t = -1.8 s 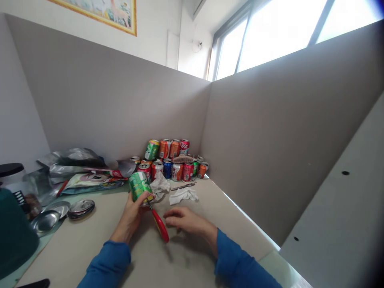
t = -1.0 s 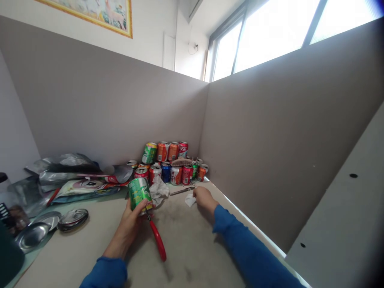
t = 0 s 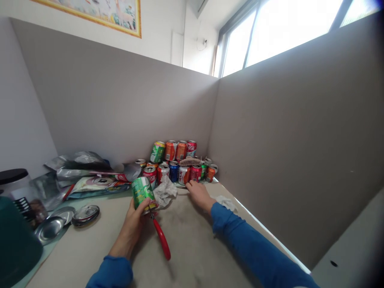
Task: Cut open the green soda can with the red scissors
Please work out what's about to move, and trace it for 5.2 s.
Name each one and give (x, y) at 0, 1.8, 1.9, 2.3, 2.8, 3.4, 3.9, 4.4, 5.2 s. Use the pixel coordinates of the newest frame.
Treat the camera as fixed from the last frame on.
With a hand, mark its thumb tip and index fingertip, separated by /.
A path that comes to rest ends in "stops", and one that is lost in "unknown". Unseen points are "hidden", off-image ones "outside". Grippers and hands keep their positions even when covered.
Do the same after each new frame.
green soda can: (144, 194) (142, 195) (144, 195) (138, 195) (144, 194) (142, 202) (145, 205) (147, 201) (148, 202)
red and yellow scissors: (160, 234) (160, 230) (159, 229) (160, 227) (163, 225) (162, 228) (162, 228) (167, 229) (164, 230)
left hand: (151, 198)/(147, 193) (151, 199)/(148, 194) (150, 199)/(147, 194) (148, 198)/(143, 190) (139, 193)/(149, 193) (139, 195)/(148, 196) (142, 196)/(155, 202) (145, 196)/(157, 200) (146, 195)/(158, 201)

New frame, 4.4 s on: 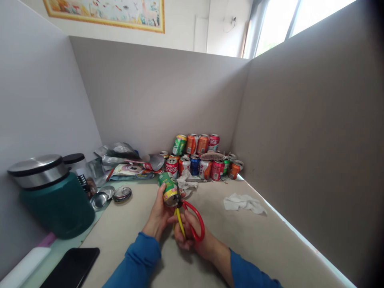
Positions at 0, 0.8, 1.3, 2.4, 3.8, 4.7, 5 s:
red and yellow scissors: (187, 218) (185, 218) (186, 219) (182, 223) (185, 226) (189, 223) (187, 224)
left hand: (167, 184)/(178, 190) (168, 184)/(179, 191) (169, 184)/(179, 190) (164, 182)/(170, 185) (166, 180)/(170, 183) (171, 185)/(180, 192) (170, 184)/(179, 189)
right hand: (186, 208)/(170, 224) (183, 214)/(169, 221) (181, 211)/(175, 230) (172, 219)/(175, 226) (176, 216)/(173, 228) (179, 211)/(178, 226) (180, 212)/(178, 228)

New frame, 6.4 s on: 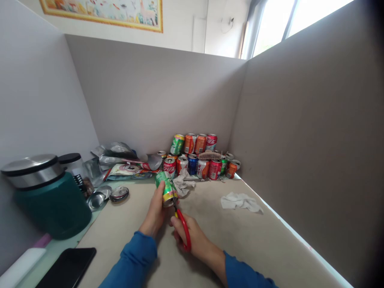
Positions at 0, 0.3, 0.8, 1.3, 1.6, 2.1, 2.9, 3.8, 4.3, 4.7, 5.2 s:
green soda can: (166, 189) (171, 193) (164, 185) (165, 186) (171, 194) (171, 195) (164, 184) (173, 196) (166, 186) (164, 183) (177, 185)
red and yellow scissors: (182, 224) (183, 225) (180, 226) (181, 226) (182, 226) (183, 223) (180, 226) (185, 223) (181, 226) (179, 226) (188, 216)
left hand: (164, 181)/(171, 186) (168, 184)/(176, 191) (162, 180)/(166, 181) (164, 180)/(169, 184) (168, 183)/(176, 190) (169, 184)/(177, 192) (164, 180)/(165, 178) (170, 185)/(178, 193) (164, 180)/(170, 184) (160, 180)/(165, 180) (160, 185)/(162, 187)
right hand: (171, 216)/(173, 228) (170, 216)/(175, 227) (169, 219)/(172, 230) (169, 218)/(170, 229) (171, 216)/(173, 227) (178, 213)/(171, 224) (170, 219)/(170, 231) (174, 214)/(174, 227) (169, 219)/(171, 229) (168, 224)/(175, 231) (181, 204)/(178, 217)

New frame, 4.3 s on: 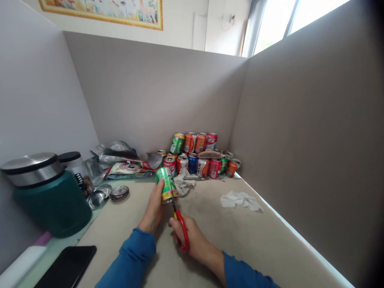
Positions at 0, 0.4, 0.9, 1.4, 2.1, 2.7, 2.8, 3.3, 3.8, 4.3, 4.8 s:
green soda can: (166, 185) (163, 181) (177, 184) (170, 186) (166, 186) (163, 184) (163, 185) (164, 184) (164, 185) (163, 185) (159, 185)
red and yellow scissors: (181, 224) (179, 224) (188, 214) (183, 221) (181, 220) (178, 219) (178, 218) (181, 218) (180, 218) (179, 218) (177, 216)
left hand: (164, 179)/(170, 182) (160, 178)/(164, 178) (160, 183)/(162, 186) (156, 180)/(160, 184) (169, 183)/(169, 184) (169, 184)/(168, 183) (169, 184)/(168, 183) (170, 184)/(168, 183) (170, 183)/(169, 183) (169, 184)/(168, 183) (165, 184)/(162, 182)
right hand: (169, 217)/(171, 227) (167, 223)/(175, 229) (181, 203)/(178, 216) (171, 212)/(172, 225) (170, 214)/(173, 225) (180, 208)/(181, 216) (186, 192)/(184, 196) (185, 183)/(183, 182) (190, 177)/(189, 177) (195, 190)/(190, 185) (171, 218)/(176, 217)

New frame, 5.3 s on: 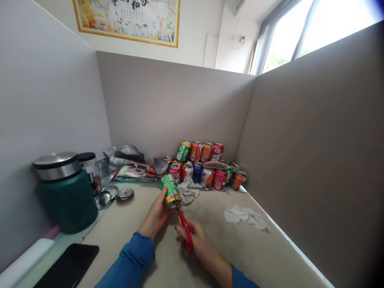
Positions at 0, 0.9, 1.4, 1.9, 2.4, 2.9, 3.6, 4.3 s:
left hand: (168, 187)/(174, 189) (170, 188)/(178, 195) (172, 188)/(179, 196) (170, 187)/(175, 190) (170, 187)/(176, 191) (169, 186)/(174, 189) (168, 185)/(172, 186) (169, 188)/(179, 191)

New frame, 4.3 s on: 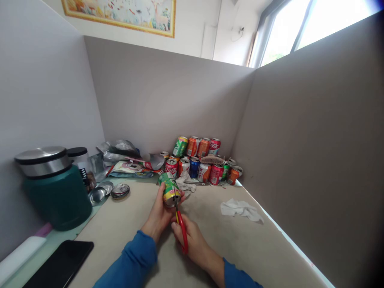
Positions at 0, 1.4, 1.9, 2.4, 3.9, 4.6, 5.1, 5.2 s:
left hand: (166, 183)/(175, 186) (166, 181)/(173, 185) (168, 185)/(180, 194) (164, 180)/(167, 182) unknown

